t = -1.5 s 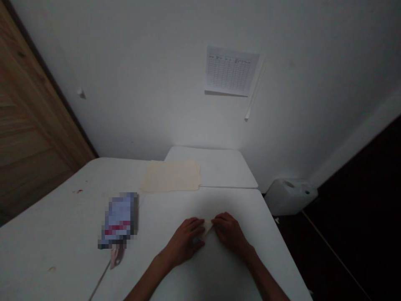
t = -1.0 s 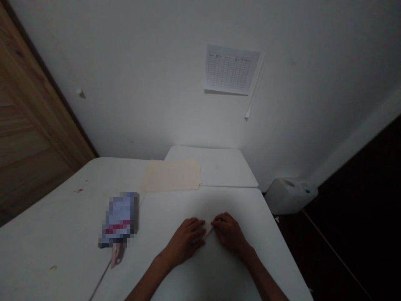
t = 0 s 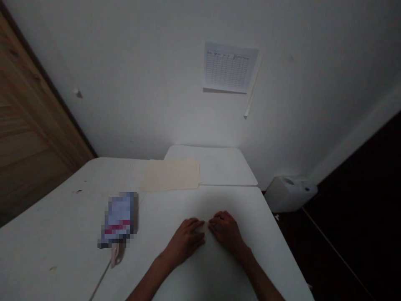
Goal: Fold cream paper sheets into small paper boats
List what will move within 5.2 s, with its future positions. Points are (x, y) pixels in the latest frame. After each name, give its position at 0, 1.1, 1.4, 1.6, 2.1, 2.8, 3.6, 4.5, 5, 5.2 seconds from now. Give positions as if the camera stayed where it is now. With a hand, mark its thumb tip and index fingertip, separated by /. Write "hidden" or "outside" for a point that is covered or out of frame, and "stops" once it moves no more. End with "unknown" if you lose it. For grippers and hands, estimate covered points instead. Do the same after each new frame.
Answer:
left hand: (203, 241)/(206, 238) (203, 241)/(205, 239) (204, 241)/(206, 241) (204, 241)/(206, 240) (204, 240)/(205, 240) (200, 233)/(203, 237) (199, 235)/(203, 234) (199, 242)/(204, 243) (201, 241)/(203, 247) (201, 241)/(203, 247)
right hand: (211, 225)/(210, 223) (211, 226)/(206, 224) (212, 226)/(207, 223) (217, 226)/(213, 224) (220, 224)/(216, 223) (208, 229)/(207, 224) (206, 241)/(206, 222) (214, 232)/(209, 220) (209, 233)/(207, 222) (208, 233)/(205, 223)

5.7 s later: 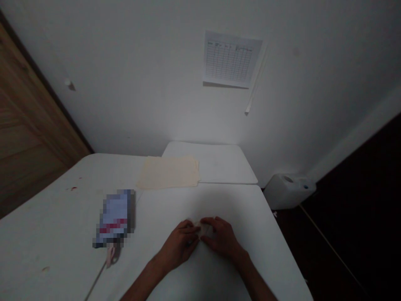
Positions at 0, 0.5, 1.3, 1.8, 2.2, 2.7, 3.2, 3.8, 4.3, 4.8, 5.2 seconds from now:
folded cream paper: (200, 228) (200, 229) (198, 231) (198, 230) (199, 230) (201, 229) (202, 227) (197, 217) (195, 214) stops
left hand: (198, 239)/(200, 247) (198, 237)/(201, 242) (190, 239)/(194, 229) (182, 241)/(185, 229) (191, 245)/(200, 231) (194, 241)/(200, 230) (196, 230)/(200, 229) (192, 214)/(189, 208) (193, 214)/(192, 208) (194, 216)/(195, 212) (194, 216)/(195, 212)
right hand: (205, 239)/(202, 222) (203, 240)/(200, 223) (204, 241)/(201, 223) (205, 241)/(202, 223) (204, 240)/(202, 223) (204, 237)/(213, 220) (211, 228)/(209, 215) (206, 219)/(206, 220) (202, 221)/(203, 222) stops

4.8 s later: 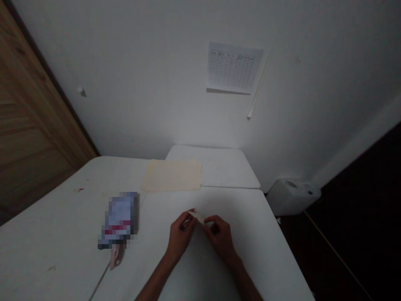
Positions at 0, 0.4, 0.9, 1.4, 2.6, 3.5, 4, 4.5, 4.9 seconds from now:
folded cream paper: (198, 217) (198, 217) (200, 218) (200, 218) (200, 224) (200, 227) (200, 228) stops
left hand: (197, 219)/(197, 215) (196, 220)/(198, 216) (198, 221)/(195, 209) (199, 225)/(199, 211) (192, 224)/(199, 213) (194, 225)/(200, 215) (192, 228)/(199, 219) (193, 226)/(200, 220) (191, 230)/(204, 222)
right hand: (204, 227)/(205, 224) (205, 226)/(205, 223) (206, 225)/(205, 217) (205, 225)/(201, 218) (210, 222)/(206, 219) (208, 227)/(201, 219) (209, 228)/(203, 221) (209, 230)/(203, 221) (209, 215)/(206, 216)

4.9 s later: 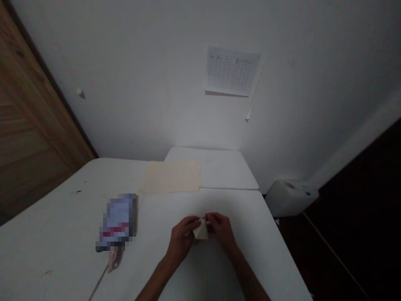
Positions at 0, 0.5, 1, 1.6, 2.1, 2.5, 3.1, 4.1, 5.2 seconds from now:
left hand: (190, 232)/(203, 224) (194, 231)/(206, 226) (200, 233)/(205, 228) (199, 232)/(203, 227) (200, 224)/(199, 219) (202, 226)/(201, 222) (199, 226)/(198, 221) (200, 235)/(205, 229) (195, 238)/(201, 236)
right hand: (208, 216)/(205, 218) (205, 219)/(205, 217) (204, 223)/(203, 221) (204, 222)/(205, 220) (208, 218)/(209, 215) (207, 219)/(210, 217) (209, 215)/(212, 218) (210, 221)/(207, 218) (208, 227)/(205, 218)

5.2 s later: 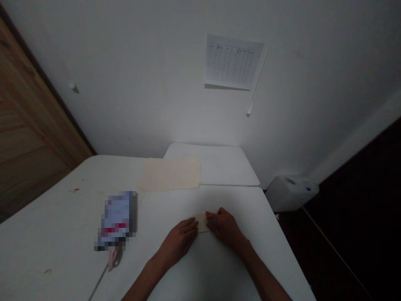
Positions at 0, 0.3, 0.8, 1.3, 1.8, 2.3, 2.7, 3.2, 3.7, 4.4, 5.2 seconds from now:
left hand: (196, 235)/(202, 232) (195, 236)/(204, 231) (195, 238)/(204, 237) (198, 233)/(202, 235) (199, 228)/(208, 227) (199, 227)/(205, 230) (201, 228)/(203, 234) (197, 228)/(203, 223) (193, 229)/(197, 221) (194, 239)/(201, 233) (200, 227)/(202, 232)
right hand: (209, 224)/(205, 214) (209, 224)/(205, 215) (207, 227)/(202, 222) (206, 227)/(203, 222) (206, 226)/(206, 226) (214, 234)/(213, 241) (207, 218)/(204, 215) stops

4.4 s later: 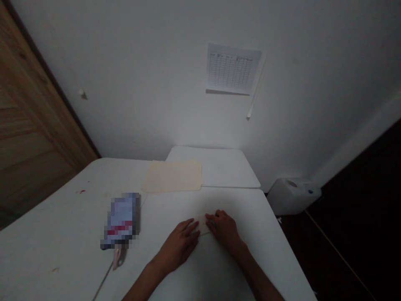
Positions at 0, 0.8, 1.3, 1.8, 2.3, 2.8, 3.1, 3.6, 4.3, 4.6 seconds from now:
left hand: (196, 240)/(202, 235) (201, 228)/(203, 233) (201, 232)/(207, 225) (199, 233)/(207, 224) (198, 232)/(207, 223) (199, 233)/(205, 216) (201, 221)/(203, 217) (200, 217)/(202, 219) (195, 222)/(194, 224) (195, 220)/(196, 212)
right hand: (209, 221)/(206, 215) (209, 220)/(206, 215) (209, 225)/(207, 215) (210, 228)/(207, 214) (210, 228)/(208, 212) (209, 221)/(208, 215) (207, 218)/(206, 219) (212, 216)/(210, 218) (219, 220)/(216, 220) (217, 223)/(216, 221)

